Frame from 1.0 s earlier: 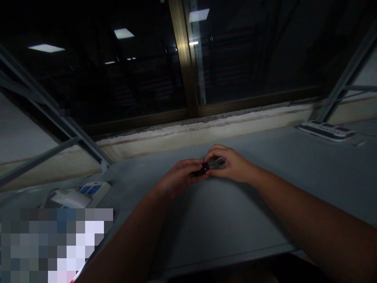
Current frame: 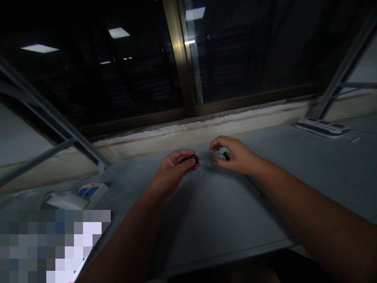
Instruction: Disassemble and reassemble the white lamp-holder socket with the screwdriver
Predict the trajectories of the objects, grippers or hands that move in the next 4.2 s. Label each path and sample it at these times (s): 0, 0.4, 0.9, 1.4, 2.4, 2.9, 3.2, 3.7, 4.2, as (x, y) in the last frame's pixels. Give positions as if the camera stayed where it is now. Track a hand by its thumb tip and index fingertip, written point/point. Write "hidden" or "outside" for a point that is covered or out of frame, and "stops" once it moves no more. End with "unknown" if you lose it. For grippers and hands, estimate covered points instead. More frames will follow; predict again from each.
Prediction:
dark brown plug base with prongs: (191, 160) (170, 155) (175, 157) (191, 162) (191, 162) (182, 159) (184, 160) (191, 162) (197, 164)
white lamp-holder socket: (221, 159) (219, 161) (218, 162) (205, 157) (208, 153) (212, 167) stops
left hand: (197, 160)/(194, 154) (169, 149)/(167, 147) (180, 152)/(178, 155) (192, 156)/(197, 157) (193, 161)/(199, 158) (183, 156)/(187, 154) (184, 157)/(189, 154) (192, 161)/(198, 157) (202, 166)/(205, 161)
right hand: (215, 161)/(211, 152) (224, 164)/(218, 159) (222, 165)/(221, 165) (208, 161)/(215, 160) (212, 156)/(215, 156) (209, 176)/(200, 166) (205, 178)/(203, 178) (210, 165)/(209, 164) (205, 163)/(204, 161)

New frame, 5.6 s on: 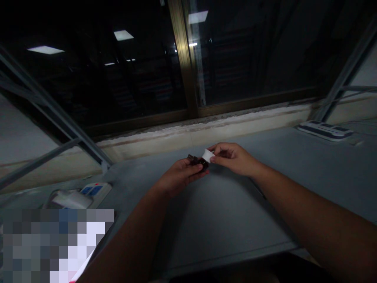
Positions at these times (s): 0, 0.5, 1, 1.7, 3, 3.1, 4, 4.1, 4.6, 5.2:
dark brown plug base with prongs: (200, 163) (198, 162) (197, 161) (203, 162) (187, 155) (187, 155) (184, 156) (183, 156) stops
white lamp-holder socket: (208, 156) (207, 157) (206, 157) (208, 152) (198, 160) (197, 161) (188, 164) stops
green and black screwdriver: hidden hidden hidden hidden hidden hidden (234, 163) (230, 154) (227, 137) (223, 144)
left hand: (204, 167)/(205, 162) (204, 165)/(206, 162) (205, 163)/(205, 161) (209, 160)/(209, 159) (193, 155)/(197, 153) (193, 154)/(197, 154) (189, 151)/(189, 162) (188, 150)/(189, 161) (185, 151)/(187, 157) (187, 151)/(189, 157)
right hand: (211, 160)/(216, 160) (209, 162)/(214, 162) (209, 163)/(213, 164) (205, 166)/(208, 155) (203, 174)/(198, 167) (203, 175)/(198, 168) (228, 164)/(223, 152) (225, 154)/(222, 139) (226, 142)/(242, 129) (221, 150)/(238, 139)

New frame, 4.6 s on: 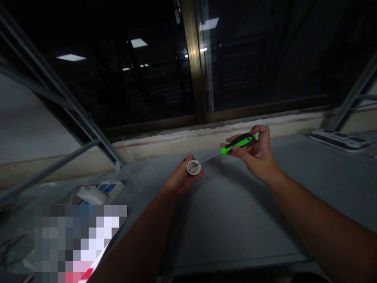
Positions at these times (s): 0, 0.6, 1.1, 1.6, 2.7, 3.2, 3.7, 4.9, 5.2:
dark brown plug base with prongs: (189, 160) (190, 161) (186, 161) (182, 159) (182, 161) (181, 161) (181, 161) stops
white lamp-holder socket: (194, 167) (196, 166) (193, 165) (191, 165) (189, 161) (188, 161) (189, 162) stops
green and black screwdriver: (234, 145) (231, 151) (224, 160) (223, 164) (224, 158) (224, 157) (225, 160) (226, 164) (223, 168)
left hand: (194, 154)/(195, 161) (195, 154)/(197, 160) (195, 157)/(194, 159) (195, 158)/(191, 156) (197, 163)/(192, 158) (197, 163)/(192, 157) (197, 163)/(192, 157) (200, 167)/(195, 160) (200, 166)/(195, 160)
right hand: (234, 149)/(250, 137) (229, 157)/(246, 146) (224, 166)/(224, 158) (227, 169)/(222, 164) (222, 162)/(222, 159) (222, 162)/(222, 158) (222, 166)/(222, 160) (219, 168)/(221, 171) (220, 176)/(221, 165)

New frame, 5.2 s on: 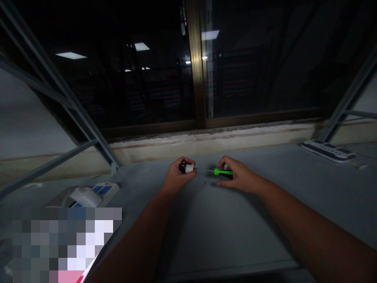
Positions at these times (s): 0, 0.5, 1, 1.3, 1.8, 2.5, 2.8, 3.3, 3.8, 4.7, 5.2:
left hand: (199, 171)/(194, 165) (200, 173)/(196, 166) (200, 176)/(198, 169) (197, 171)/(192, 164) (198, 174)/(193, 168) (188, 162)/(192, 163) (190, 162)/(193, 164) (192, 162)/(194, 163) (194, 162)/(193, 163) (193, 159)/(187, 163) (191, 159)/(185, 161)
right hand: (218, 181)/(219, 170) (217, 176)/(221, 175) (219, 170)/(225, 183) (216, 177)/(220, 176) (215, 180)/(222, 183) (222, 179)/(218, 175) (221, 179)/(217, 177) (221, 179)/(215, 177) (220, 179)/(214, 177) (212, 177)/(218, 180) (211, 179)/(218, 180)

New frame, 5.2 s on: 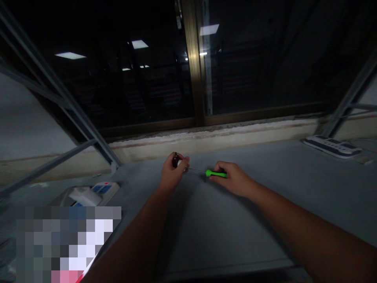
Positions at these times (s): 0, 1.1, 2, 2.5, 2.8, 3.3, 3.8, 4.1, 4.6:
green and black screwdriver: (214, 174) (213, 174) (212, 180) (213, 178) (213, 178) (213, 179) (211, 182) (213, 184) (212, 181)

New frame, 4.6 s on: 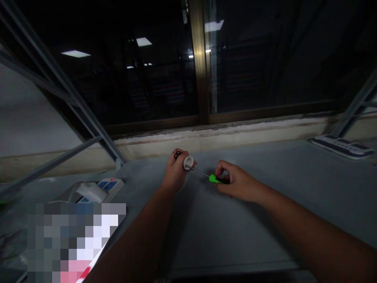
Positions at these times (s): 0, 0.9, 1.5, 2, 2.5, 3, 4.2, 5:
dark brown plug base with prongs: (178, 155) (179, 154) (178, 158) (178, 158) (180, 159) (179, 159) (193, 157) (193, 160)
white lamp-holder socket: (188, 163) (187, 163) (188, 163) (188, 162) (189, 163) (189, 163) (196, 163) hidden
green and black screwdriver: (217, 179) (218, 180) (216, 181) (215, 180) (216, 178) (214, 181) (232, 168) (237, 173)
left hand: (189, 152)/(185, 156) (187, 152)/(184, 156) (190, 152)/(185, 159) (189, 152)/(185, 159) (190, 153)/(186, 160) (189, 154)/(185, 160) (198, 162)/(191, 155) (195, 166)/(193, 157)
right hand: (216, 187)/(219, 179) (214, 185)/(216, 182) (213, 176)/(211, 181) (208, 182)/(216, 187) (210, 183)/(215, 181) (206, 183)/(213, 191) (232, 173)/(230, 169) (211, 182)/(206, 185)

